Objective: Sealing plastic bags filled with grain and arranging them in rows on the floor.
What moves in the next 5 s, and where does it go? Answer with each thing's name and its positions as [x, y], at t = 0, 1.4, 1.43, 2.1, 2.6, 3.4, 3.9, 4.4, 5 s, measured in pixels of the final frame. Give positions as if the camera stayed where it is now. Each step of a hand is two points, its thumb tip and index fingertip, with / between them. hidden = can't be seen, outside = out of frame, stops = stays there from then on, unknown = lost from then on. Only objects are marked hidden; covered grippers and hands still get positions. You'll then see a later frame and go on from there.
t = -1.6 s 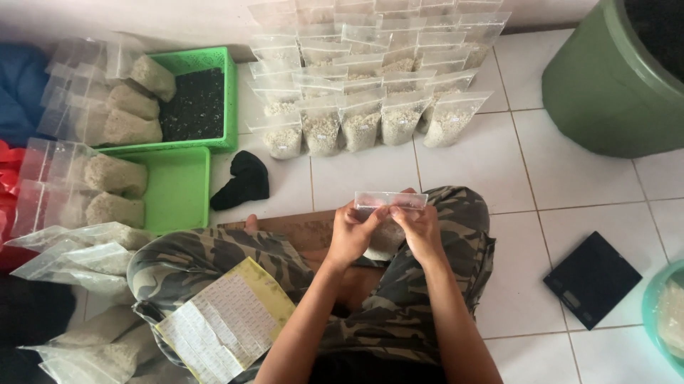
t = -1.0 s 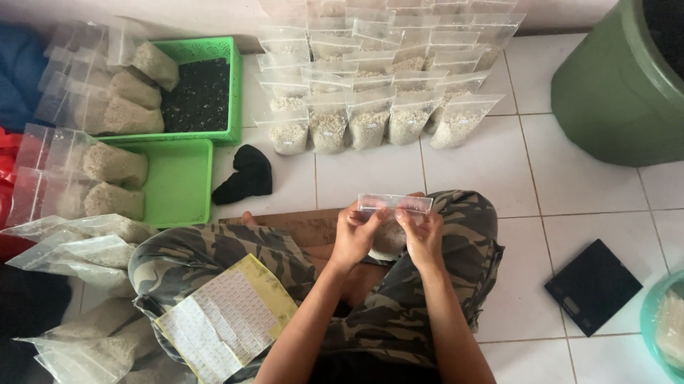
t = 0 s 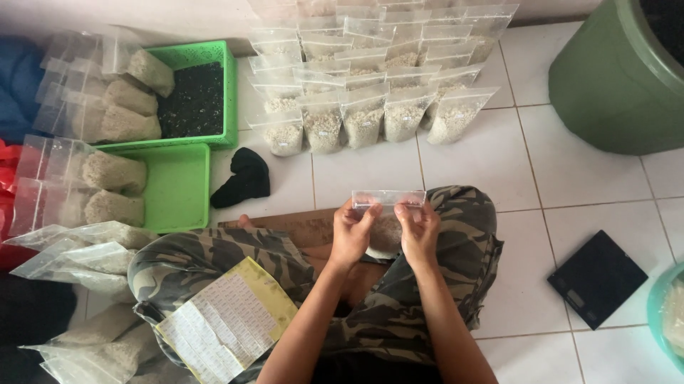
clear zip bag of grain: [386, 226] [385, 222] [385, 223] [387, 223] [387, 223] [387, 223] [373, 211] [341, 162] [339, 159]
left hand: [383, 208]/[379, 209] [374, 200]/[372, 206] [375, 200]/[373, 206] [372, 202]/[371, 208] [373, 201]/[372, 208] [365, 202]/[365, 207] [347, 195]/[347, 198] [321, 154]/[317, 153] [317, 164]/[310, 154]
right hand: [396, 205]/[398, 207] [401, 201]/[402, 202] [401, 200]/[402, 202] [407, 201]/[406, 204] [407, 203]/[408, 205] [415, 202]/[415, 203] [404, 189]/[406, 188] [364, 150]/[366, 147] [355, 165]/[364, 151]

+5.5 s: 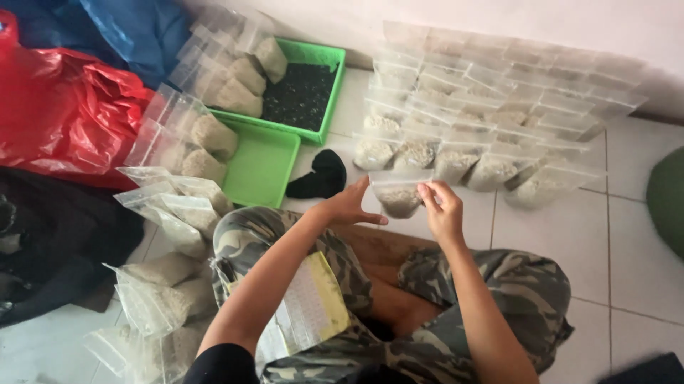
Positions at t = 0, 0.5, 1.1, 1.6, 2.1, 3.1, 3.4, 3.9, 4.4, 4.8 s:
clear zip bag of grain: [400, 196] [310, 139] [319, 142] [343, 170] [408, 180] [521, 238] [508, 233] [451, 180] [469, 191] [462, 178]
black cloth: [322, 177] [322, 177] [356, 187] [499, 227] [503, 227] [515, 272] [536, 279] [481, 218] [480, 242] [493, 224]
left hand: [388, 221]/[371, 180] [322, 147]/[316, 143] [290, 126]/[307, 133] [332, 155]/[340, 159] [416, 175]/[409, 168] [503, 249]/[507, 216] [470, 277]/[505, 226] [419, 197]/[464, 180] [452, 205]/[463, 168] [472, 222]/[472, 163]
right hand: [419, 186]/[419, 184] [351, 176]/[354, 177] [380, 185]/[378, 178] [515, 245]/[494, 223] [479, 238]/[481, 226] [456, 264]/[494, 250] [481, 261]/[520, 247] [426, 232]/[447, 209] [437, 257]/[478, 228] [488, 200]/[521, 167]

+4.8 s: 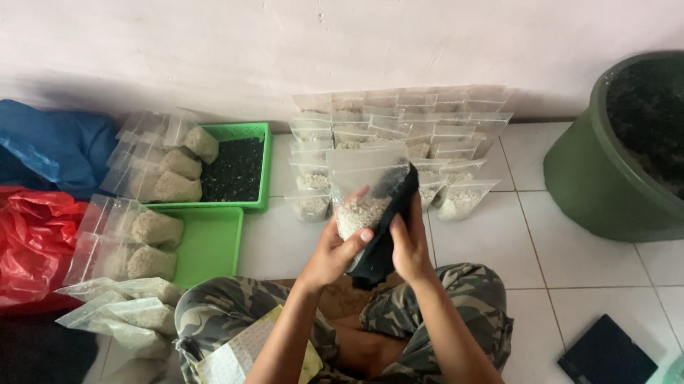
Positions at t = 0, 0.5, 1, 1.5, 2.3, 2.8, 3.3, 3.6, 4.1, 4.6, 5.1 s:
clear zip bag of grain: [364, 203] [361, 186] [353, 184] [380, 218] [362, 249] [348, 257] [333, 199] [332, 212] [350, 215] [343, 236] [361, 245]
black cloth: [389, 233] [374, 252] [362, 263] [422, 241] [365, 224] [364, 183] [331, 247] [355, 256] [342, 282] [389, 278] [394, 268]
left hand: [377, 235]/[367, 189] [360, 199]/[345, 167] [367, 212]/[339, 190] [355, 221]/[358, 197] [335, 252]/[351, 239] [320, 248]/[343, 189] [288, 192]/[315, 161] [283, 192]/[317, 160] [304, 202]/[338, 171] [294, 228]/[319, 190] [373, 256]/[357, 219]
right hand: [390, 215]/[409, 183] [378, 231]/[394, 202] [384, 242]/[370, 228] [437, 245]/[418, 228] [348, 268]/[350, 231] [351, 209]/[355, 179] [312, 280]/[307, 261] [345, 273]/[347, 268] [345, 288]/[331, 288] [378, 288]/[382, 276] [383, 273]/[390, 225]

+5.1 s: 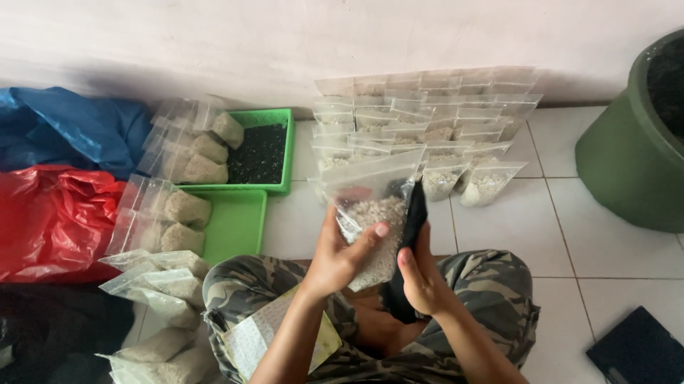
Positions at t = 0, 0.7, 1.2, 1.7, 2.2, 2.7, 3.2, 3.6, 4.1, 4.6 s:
clear zip bag of grain: [374, 219] [370, 237] [355, 246] [361, 254] [344, 244] [377, 235] [387, 214] [385, 205] stops
black cloth: [408, 245] [423, 201] [414, 190] [411, 205] [459, 235] [476, 234] stops
yellow sheet of white labels: [263, 336] [263, 336] [263, 336] [263, 336] [263, 336] [263, 336] [263, 336] [263, 336] [288, 301] [296, 301]
left hand: [387, 230]/[371, 195] [400, 252]/[383, 226] [372, 257]/[366, 224] [374, 268]/[374, 239] [357, 241]/[354, 230] [381, 233]/[373, 223] [380, 220]/[373, 212] [359, 227]/[355, 212] [309, 228]/[306, 223] [300, 253]/[298, 247]
right hand: [397, 249]/[405, 203] [412, 163]/[430, 161] [417, 182]/[406, 164] [398, 197]/[403, 187] [451, 228]/[459, 225] [401, 223]/[399, 221] [405, 209]/[404, 206] [402, 216]/[423, 202] [321, 307]/[327, 297] [317, 303]/[317, 297]

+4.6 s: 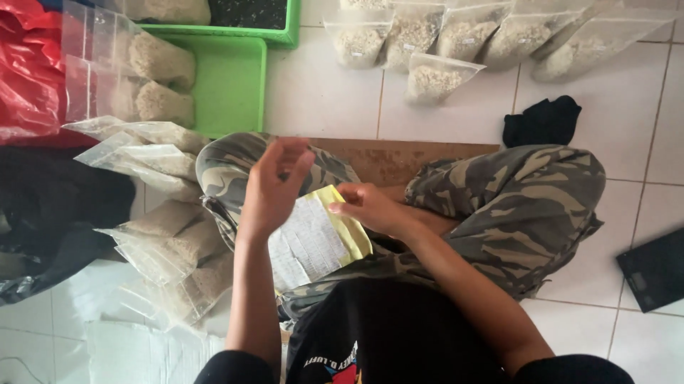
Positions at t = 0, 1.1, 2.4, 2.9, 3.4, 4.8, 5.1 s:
yellow sheet of white labels: [313, 237] [349, 243] [357, 232] [298, 259] [286, 231] stops
small white sticker: hidden hidden [312, 229] [250, 246] [346, 192] [466, 141] [457, 122]
left hand: [312, 156]/[308, 143] [339, 245]/[336, 228] [306, 232]/[306, 231] [245, 249]/[249, 252] [341, 190]/[341, 191] [436, 89]/[417, 62] [417, 69]/[413, 85]
right hand: [331, 207]/[330, 198] [349, 234]/[344, 226] [361, 224]/[363, 222] [315, 217]/[313, 215] [350, 199]/[348, 192] [468, 143]/[469, 135] [461, 122]/[465, 120]

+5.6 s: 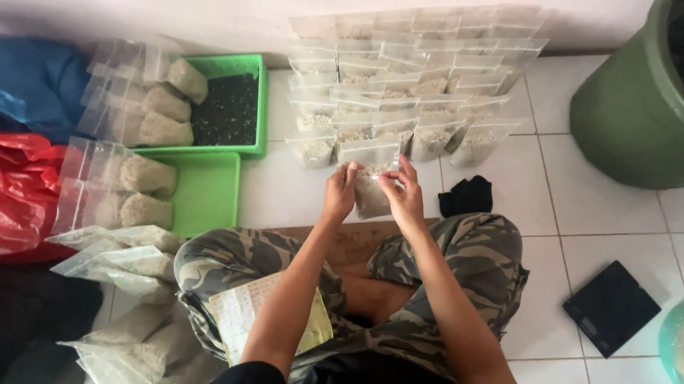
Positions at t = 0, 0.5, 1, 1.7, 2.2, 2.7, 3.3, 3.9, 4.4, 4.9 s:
clear zip bag of grain: [372, 179] [372, 180] [376, 185] [385, 194] [456, 212] [593, 123] [523, 87] [520, 93] [512, 91] [515, 81]
small white sticker: [375, 176] [374, 175] [377, 178] [384, 186] [452, 208] hidden hidden hidden hidden hidden
left hand: [354, 164]/[362, 171] [355, 165]/[364, 168] [359, 169]/[369, 170] [363, 174]/[371, 175] [437, 192]/[435, 194] [365, 209]/[355, 185] [199, 260]/[209, 238] [202, 265]/[201, 241] [184, 268]/[193, 252] [245, 245]/[263, 244]
right hand: [379, 179]/[381, 178] [376, 174]/[382, 173] [380, 177]/[385, 178] [408, 177]/[425, 170] [462, 193]/[460, 191] [609, 110]/[602, 102] [531, 73]/[529, 67] [511, 126]/[522, 120] [493, 119]/[501, 122] [488, 164]/[503, 176]

